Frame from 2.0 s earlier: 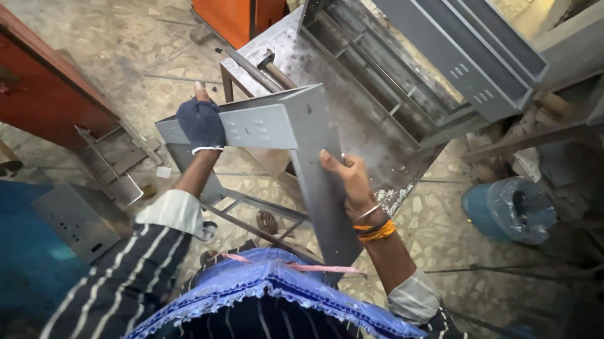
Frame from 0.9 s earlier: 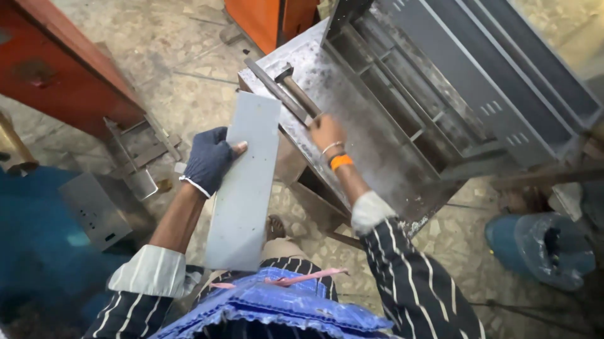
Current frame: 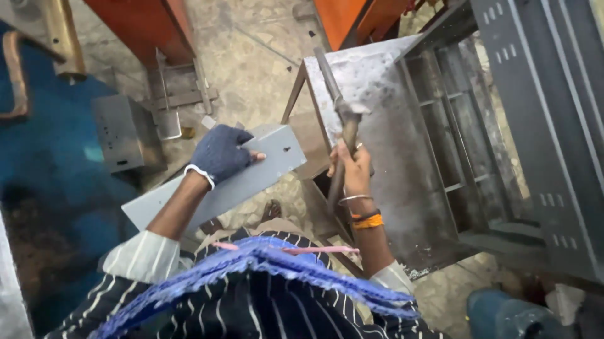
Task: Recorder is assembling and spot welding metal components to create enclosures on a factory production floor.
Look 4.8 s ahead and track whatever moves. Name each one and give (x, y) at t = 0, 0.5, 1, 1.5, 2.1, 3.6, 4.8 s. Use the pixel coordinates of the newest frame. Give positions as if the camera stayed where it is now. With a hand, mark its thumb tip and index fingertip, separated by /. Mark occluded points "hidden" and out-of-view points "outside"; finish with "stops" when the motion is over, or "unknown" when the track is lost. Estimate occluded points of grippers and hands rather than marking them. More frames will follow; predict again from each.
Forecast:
grey sheet-metal enclosure frame: (222, 186) (207, 207) (192, 215) (182, 211) (189, 202) (153, 201) (60, 210)
hammer: (346, 146) (286, 143) (268, 148) (266, 142) (331, 96) (342, 109) (342, 109)
left hand: (262, 157)/(248, 145) (252, 182)/(242, 166) (242, 204)/(236, 184) (236, 206)/(230, 186) (230, 172)/(219, 160) (86, 196)/(83, 181) outside
right hand: (341, 143)/(338, 143) (287, 152)/(288, 128) (270, 154)/(263, 134) (268, 149)/(261, 134) (338, 107)/(326, 92) (130, 177)/(126, 163) (40, 206)/outside

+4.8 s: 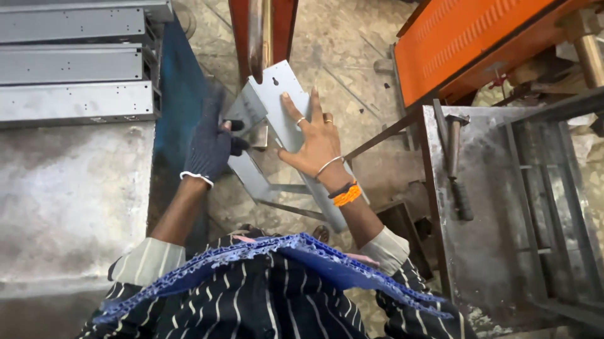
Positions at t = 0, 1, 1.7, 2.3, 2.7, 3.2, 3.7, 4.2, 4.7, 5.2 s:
grey sheet-metal enclosure frame: (288, 160) (286, 150) (284, 157) (290, 161) (286, 162) (292, 160) (296, 158) (297, 155) (300, 155) (305, 165)
left hand: (229, 124)/(228, 101) (243, 84)/(244, 68) (256, 84)/(253, 71) (257, 88)/(247, 71) (259, 133)/(238, 80) (250, 105)/(238, 78) (260, 102)/(237, 82) (264, 103)/(238, 84) (257, 96)/(237, 83) (255, 113)/(242, 94)
right hand: (279, 153)/(282, 93) (278, 145)/(285, 90) (277, 152)/(278, 96) (276, 157)/(292, 95) (272, 155)/(281, 95) (271, 150)/(280, 90) (275, 152)/(281, 94) (274, 151)/(279, 94) (274, 148)/(280, 94) (275, 161)/(284, 106)

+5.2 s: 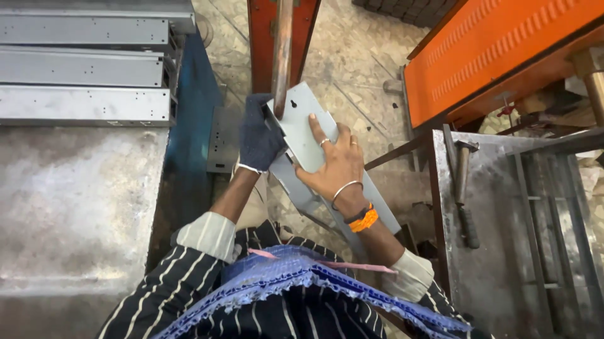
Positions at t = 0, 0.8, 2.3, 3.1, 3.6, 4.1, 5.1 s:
grey sheet-metal enclosure frame: (326, 171) (328, 171) (336, 157) (347, 151) (334, 170) (300, 177) (334, 221)
left hand: (280, 118)/(269, 99) (288, 126)/(274, 98) (296, 135)/(270, 97) (299, 144)/(269, 115) (297, 145)/(274, 107) (293, 150)/(282, 111) (250, 175)/(250, 178)
right hand: (297, 165)/(311, 113) (299, 169)/(313, 117) (309, 163)/(314, 109) (320, 166)/(311, 117) (310, 173)/(315, 121) (295, 171)/(338, 122) (324, 230)/(374, 174)

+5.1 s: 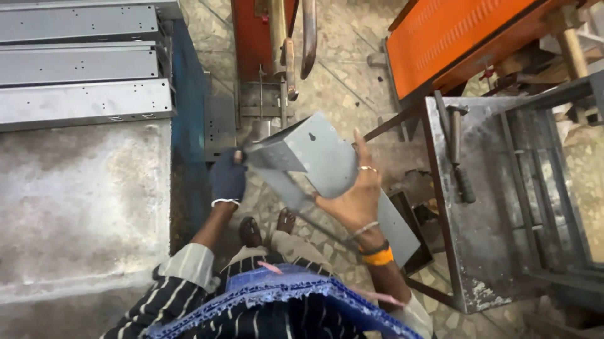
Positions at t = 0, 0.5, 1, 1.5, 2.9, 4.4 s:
grey sheet-metal enclosure frame: (326, 188) (286, 181) (256, 177) (186, 179) (185, 241) (192, 147)
small flat metal strip: hidden hidden (243, 121) (279, 132) (177, 160) (175, 68)
left hand: (240, 155)/(239, 159) (205, 133)/(209, 141) (235, 147)/(229, 140) (266, 158)/(263, 145) (170, 175)/(177, 191) (163, 79)/(171, 96)
right hand: (317, 193)/(359, 132) (359, 213)/(413, 135) (380, 201)/(389, 138) (246, 184)/(256, 179) (253, 193)/(249, 174) (213, 128)/(225, 65)

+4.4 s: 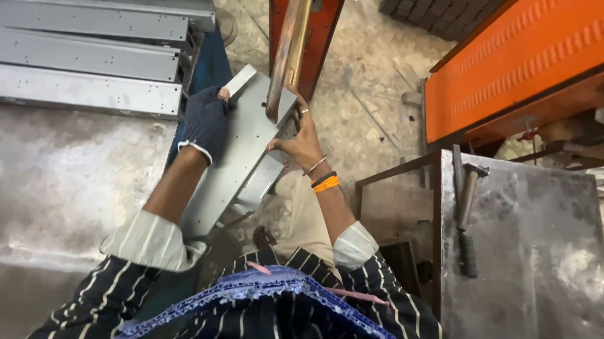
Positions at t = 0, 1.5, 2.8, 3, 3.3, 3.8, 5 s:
grey sheet-metal enclosure frame: (238, 160) (240, 172) (244, 174) (244, 175) (244, 173) (244, 173) (242, 182)
small flat metal strip: (239, 82) (327, 136) hidden hidden hidden (304, 114) (301, 124)
left hand: (225, 91)/(229, 108) (250, 129)/(248, 103) (251, 121)/(247, 106) (249, 121)/(246, 106) (249, 114)/(247, 101) (246, 115)/(248, 106) (245, 128)/(243, 116)
right hand: (262, 146)/(286, 87) (331, 142)/(330, 133) (269, 149)/(300, 107) (270, 136)/(299, 108) (270, 132)/(298, 104) (279, 132)/(301, 106) (295, 126)/(293, 119)

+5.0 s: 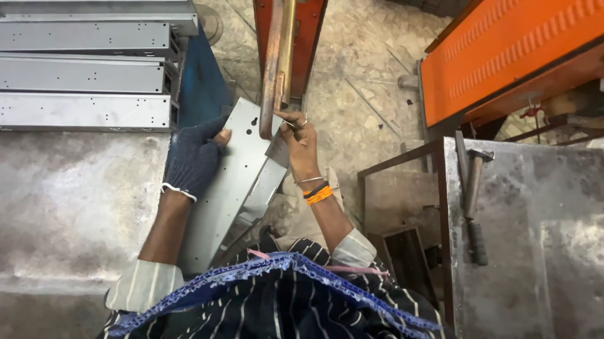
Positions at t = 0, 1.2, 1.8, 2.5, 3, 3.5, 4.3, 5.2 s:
grey sheet-metal enclosure frame: (231, 186) (232, 186) (227, 187) (235, 172) (231, 173) (194, 161) (203, 188) (267, 252)
small flat metal strip: (286, 121) (289, 121) (290, 125) (297, 116) hidden hidden hidden (305, 186)
left hand: (227, 131)/(224, 119) (231, 131)/(229, 120) (231, 130)/(230, 118) (239, 116)/(240, 106) (236, 117)/(228, 99) (234, 108)/(208, 77) (225, 122)/(219, 121) (315, 195)/(308, 186)
right hand: (280, 123)/(277, 116) (258, 149)/(283, 115) (256, 149)/(282, 116) (266, 134)/(292, 108) (263, 146)/(289, 111) (255, 172)/(281, 130) (280, 167)/(290, 138) (317, 186)/(319, 181)

